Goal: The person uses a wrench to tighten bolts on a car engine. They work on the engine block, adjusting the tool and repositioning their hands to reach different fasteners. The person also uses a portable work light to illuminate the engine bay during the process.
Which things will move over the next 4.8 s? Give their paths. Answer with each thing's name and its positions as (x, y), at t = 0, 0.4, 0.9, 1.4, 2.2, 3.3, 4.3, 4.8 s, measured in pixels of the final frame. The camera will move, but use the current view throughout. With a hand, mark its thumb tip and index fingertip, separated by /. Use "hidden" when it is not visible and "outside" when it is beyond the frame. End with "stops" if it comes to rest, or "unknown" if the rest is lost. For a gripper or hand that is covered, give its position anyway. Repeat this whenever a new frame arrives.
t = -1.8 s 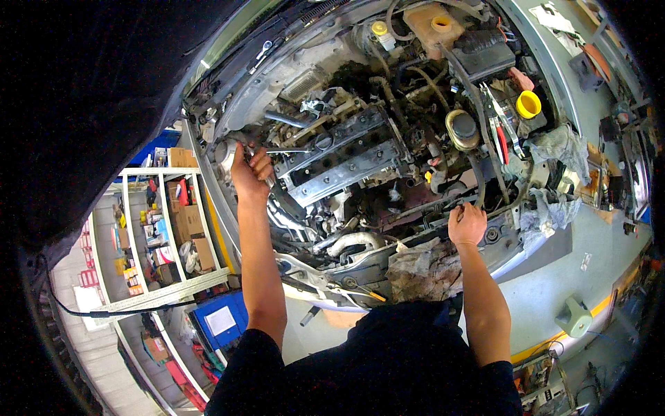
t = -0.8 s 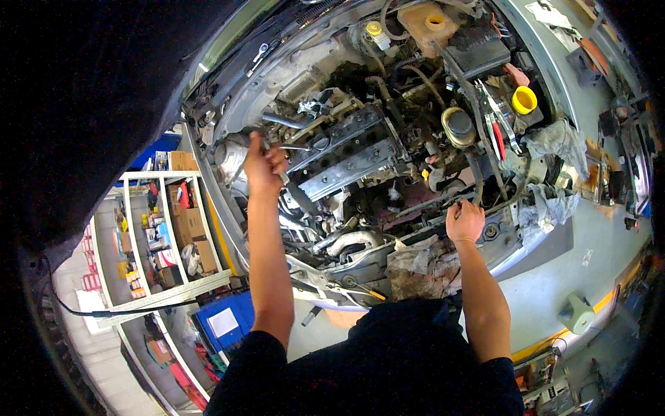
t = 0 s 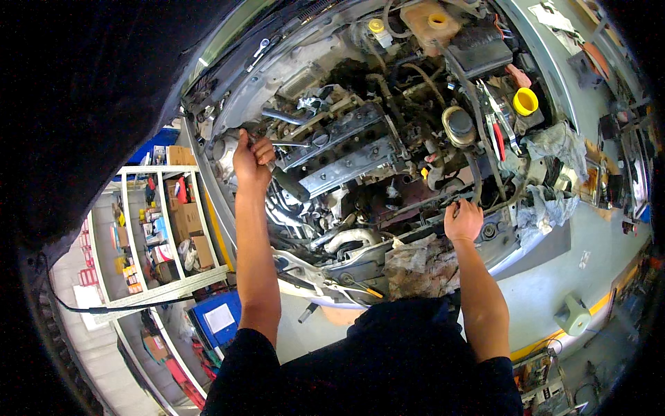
long ratchet wrench with black grip and socket extension: (273, 170) (270, 164) (293, 157) (306, 127) (301, 146) (312, 132) (346, 111) (334, 110)
left hand: (239, 130)/(252, 138) (229, 131)/(244, 133) (248, 117)/(265, 121) (257, 108)/(273, 111) (259, 106)/(275, 111) (271, 93)/(286, 95) (297, 75)/(311, 86) (294, 74)/(306, 84)

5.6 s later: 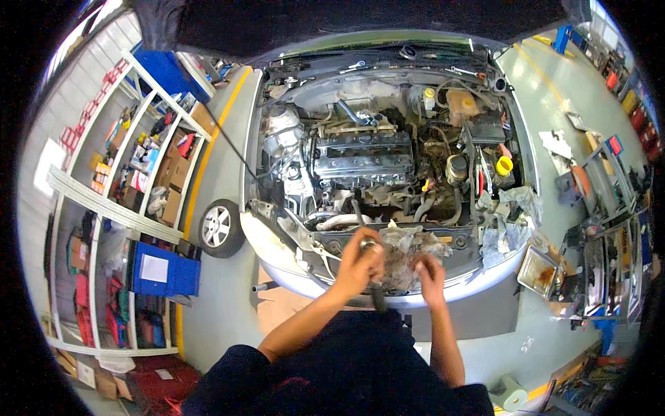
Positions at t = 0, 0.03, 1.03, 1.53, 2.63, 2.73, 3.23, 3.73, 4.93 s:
long ratchet wrench with black grip and socket extension: (372, 274) (375, 284) outside outside hidden hidden hidden outside hidden
left hand: (372, 243)/(372, 242) (378, 254)/(377, 250) outside outside outside (431, 403)/(436, 395) (358, 412)/(357, 405) (336, 393)/(335, 387) (308, 355)/(307, 328)
right hand: (418, 263)/(418, 257) (410, 277)/(409, 271) outside/(372, 415) outside unknown

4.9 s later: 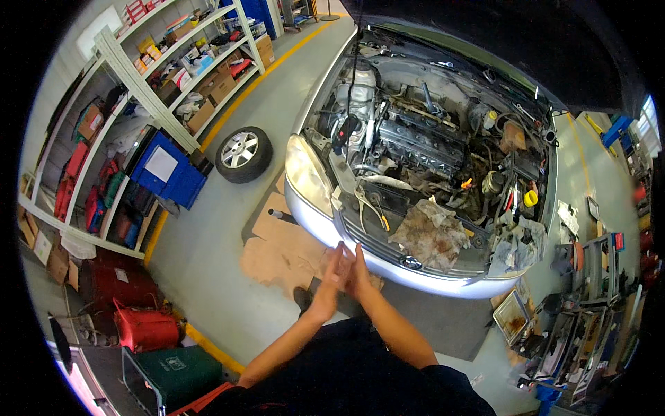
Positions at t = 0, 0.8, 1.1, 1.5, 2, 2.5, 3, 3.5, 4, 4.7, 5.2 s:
black portable work light with red button: (344, 133) (344, 133) (344, 133) (344, 133) (344, 133) (344, 133) (344, 133) (344, 133) (344, 133) (357, 148) (358, 143)
left hand: (340, 277)/(343, 251) (252, 201)/(279, 201) (204, 177)/(231, 180) (211, 149)/(231, 163) (258, 126)/(268, 130) (279, 115)/(288, 104) (290, 115)/(300, 115) (266, 127)/(271, 134) (281, 120)/(288, 125) (267, 117)/(268, 120) (251, 126)/(251, 130)
right hand: (358, 245)/(338, 245) (244, 216)/(251, 192) (253, 181)/(255, 182) (227, 151)/(208, 157) (268, 133)/(266, 132) (285, 113)/(276, 107) (278, 83)/(288, 81) (275, 104)/(283, 110) (282, 111)/(289, 117) (349, 155)/(362, 165) (351, 157)/(359, 162)

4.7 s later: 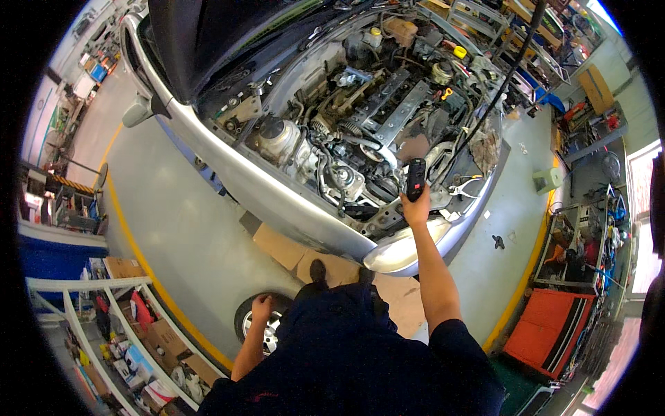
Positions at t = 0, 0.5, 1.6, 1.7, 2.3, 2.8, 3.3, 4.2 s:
left hand: (267, 297)/(270, 296) (273, 321)/(275, 321) (264, 273)/(263, 270) (266, 266)/(265, 261) (262, 283)/(262, 281) (268, 274)/(268, 271) (266, 274)/(265, 273) (270, 266)/(268, 264)
right hand: (400, 194)/(418, 182) (401, 193)/(413, 185) (405, 250)/(418, 241) (402, 257)/(415, 250) (394, 303)/(400, 302) (386, 314)/(388, 314) stops

